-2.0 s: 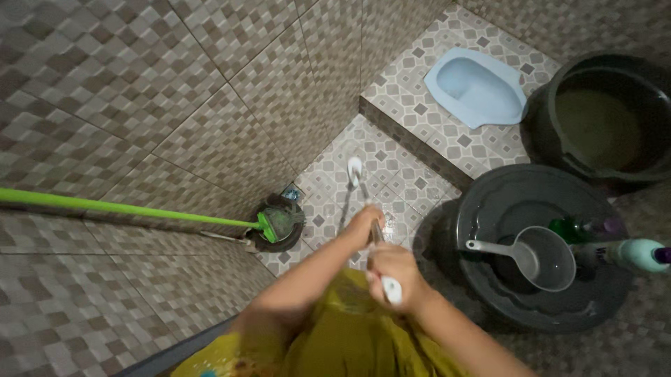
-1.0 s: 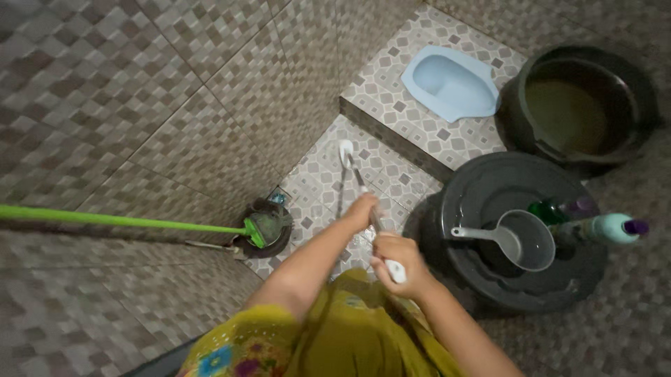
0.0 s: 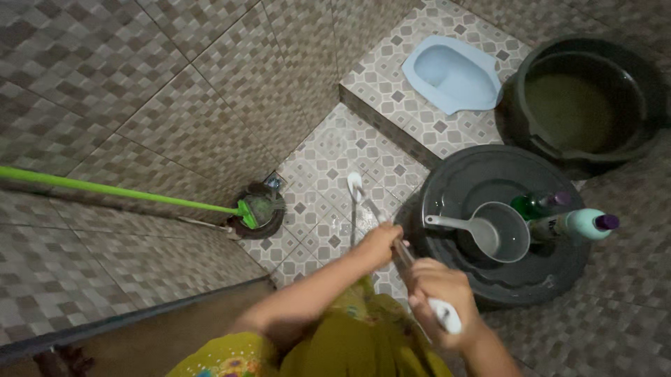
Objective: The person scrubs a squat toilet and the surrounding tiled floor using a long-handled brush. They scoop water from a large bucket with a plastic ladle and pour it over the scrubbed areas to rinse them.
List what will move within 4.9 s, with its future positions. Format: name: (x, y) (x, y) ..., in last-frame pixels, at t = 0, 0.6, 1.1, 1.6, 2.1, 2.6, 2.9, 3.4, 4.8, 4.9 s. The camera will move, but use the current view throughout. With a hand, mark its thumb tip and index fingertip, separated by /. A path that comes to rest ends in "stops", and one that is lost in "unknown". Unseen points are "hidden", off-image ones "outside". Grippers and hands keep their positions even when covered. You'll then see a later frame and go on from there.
long-handled white scrub brush: (399, 247) (400, 240) (386, 227) (417, 279) (411, 245) (401, 239) (408, 260) (399, 238) (386, 248) (367, 246)
left hand: (394, 249)/(394, 237) (399, 233)/(398, 227) (391, 217)/(391, 217) (420, 264)/(415, 264) (423, 243)/(413, 240) (412, 234)/(403, 229) (418, 257)/(405, 250) (414, 240)/(404, 233) (391, 242)/(387, 241) (379, 240)/(374, 239)
right hand: (410, 298)/(422, 303) (411, 293)/(417, 297) (387, 282)/(394, 284) (433, 345)/(443, 352) (414, 304)/(422, 310) (395, 287)/(402, 293) (400, 308)/(408, 316) (386, 284)/(391, 290) (420, 306)/(433, 310) (396, 303)/(407, 307)

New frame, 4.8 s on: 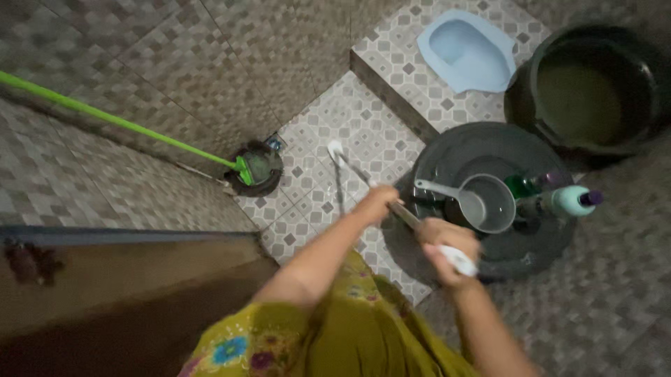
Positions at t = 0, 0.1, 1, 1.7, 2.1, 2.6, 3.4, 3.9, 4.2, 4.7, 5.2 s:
long-handled white scrub brush: (395, 206) (376, 203) (392, 227) (356, 215) (328, 229) (280, 267) (287, 270) (286, 272) (289, 258) (300, 255) (318, 237)
gray plastic water ladle: (478, 201) (478, 201) (478, 201) (478, 201) (478, 201) (483, 202) (339, 197) (327, 188) (349, 193) (361, 167) (379, 140)
left hand: (398, 208)/(394, 207) (386, 205)/(382, 203) (393, 225)/(387, 225) (362, 210)/(358, 208) (339, 207)/(337, 212) (298, 248)/(303, 245) (299, 254)/(306, 252) (298, 261)/(304, 258) (301, 241)/(309, 238) (316, 241)/(319, 234) (326, 229)/(333, 225)
right hand: (426, 251)/(437, 258) (402, 247)/(412, 254) (428, 264)/(442, 271) (370, 259)/(381, 264) (414, 170)/(391, 180) (449, 188)/(440, 191) (344, 216)/(353, 216) (340, 201)/(347, 211) (353, 204)/(356, 214) (351, 189)/(354, 183) (379, 189)/(379, 172)

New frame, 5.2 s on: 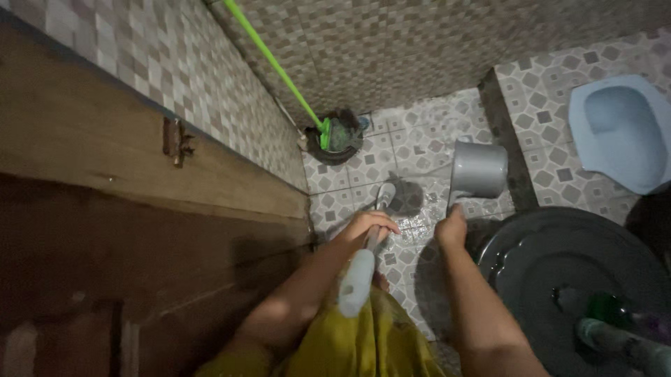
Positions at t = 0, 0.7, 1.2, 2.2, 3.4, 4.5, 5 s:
long-handled white scrub brush: (373, 234) (402, 236) (407, 235) (439, 242) (412, 215) (369, 221) (380, 246)
gray plastic water ladle: (476, 173) (556, 262) (568, 268) (560, 266) stops
left hand: (385, 231)/(394, 231) (416, 234)/(423, 234) (420, 224)/(424, 227) (443, 235)/(428, 235) (408, 213)/(411, 212) (375, 214)/(375, 216) (385, 236)/(382, 240)
right hand: (446, 218)/(455, 203) (521, 272)/(522, 275) (517, 253)/(548, 267) (473, 280)/(475, 296) (439, 251)/(446, 264) (392, 269)/(404, 275) (404, 308)/(422, 316)

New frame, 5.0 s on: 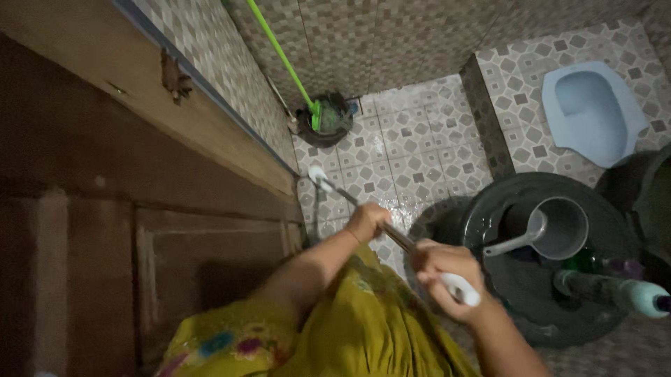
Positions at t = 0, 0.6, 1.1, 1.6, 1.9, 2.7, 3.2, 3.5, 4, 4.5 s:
long-handled white scrub brush: (387, 228) (412, 240) (426, 240) (423, 237) (431, 229) (426, 226) (444, 242) (462, 239) (461, 228) (466, 213)
left hand: (386, 223)/(383, 226) (414, 236)/(405, 240) (427, 226)/(424, 234) (424, 227)/(419, 229) (428, 229)/(428, 227) (432, 222)/(424, 222) (442, 237)/(437, 236) (455, 242)/(447, 236) (446, 229)/(452, 226) (454, 219)/(447, 217)
right hand: (423, 277)/(439, 283) (484, 265)/(495, 270) (486, 288)/(503, 293) (471, 290)/(490, 301) (468, 275)/(483, 287) (458, 265)/(463, 278) (483, 288)/(487, 303) (508, 280)/(510, 295) (509, 267)/(511, 281) (524, 246)/(529, 260)

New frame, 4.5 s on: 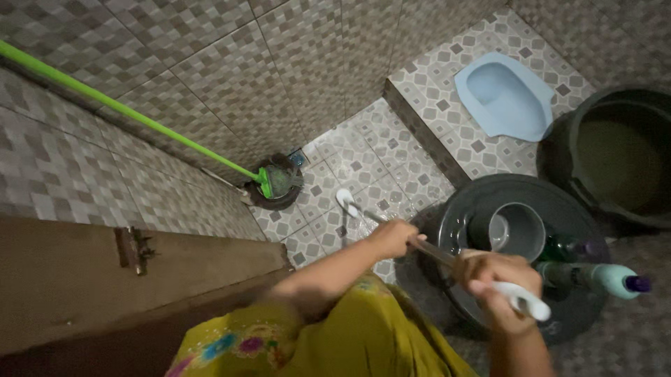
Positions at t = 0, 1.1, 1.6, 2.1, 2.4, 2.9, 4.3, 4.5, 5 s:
long-handled white scrub brush: (418, 243) (387, 195) (415, 205) (448, 225) (423, 187) (452, 218) (451, 206) (436, 190) (465, 216)
left hand: (417, 240)/(409, 239) (394, 198)/(389, 196) (415, 204)/(415, 201) (438, 226)/(438, 219) (414, 201)/(420, 182) (437, 219)/(445, 214) (438, 210)/(437, 205) (426, 196)/(429, 192) (446, 218)/(453, 214)
right hand: (470, 287)/(481, 296) (406, 229)/(414, 237) (442, 234)/(449, 245) (490, 254)/(494, 269) (440, 213)/(446, 224) (481, 239)/(484, 251) (475, 221)/(486, 235) (451, 207)/(461, 219) (498, 238)/(506, 250)

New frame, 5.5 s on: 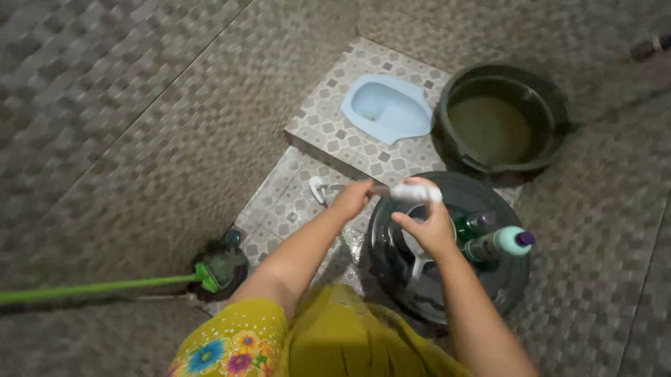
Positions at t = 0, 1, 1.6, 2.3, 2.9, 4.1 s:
long-handled white scrub brush: (373, 190) (323, 29) outside outside outside (381, 26)
gray plastic water ladle: (421, 239) (432, 147) (484, 118) (479, 136) (461, 117) (482, 145)
left hand: (370, 192)/(370, 193) outside/(334, 10) outside/(429, 14) outside outside (411, 56)/(407, 62)
right hand: (404, 216)/(415, 197) (414, 188)/(415, 192) (452, 156)/(459, 157) (467, 155)/(467, 162) (455, 155)/(464, 158) (466, 177)/(469, 179)

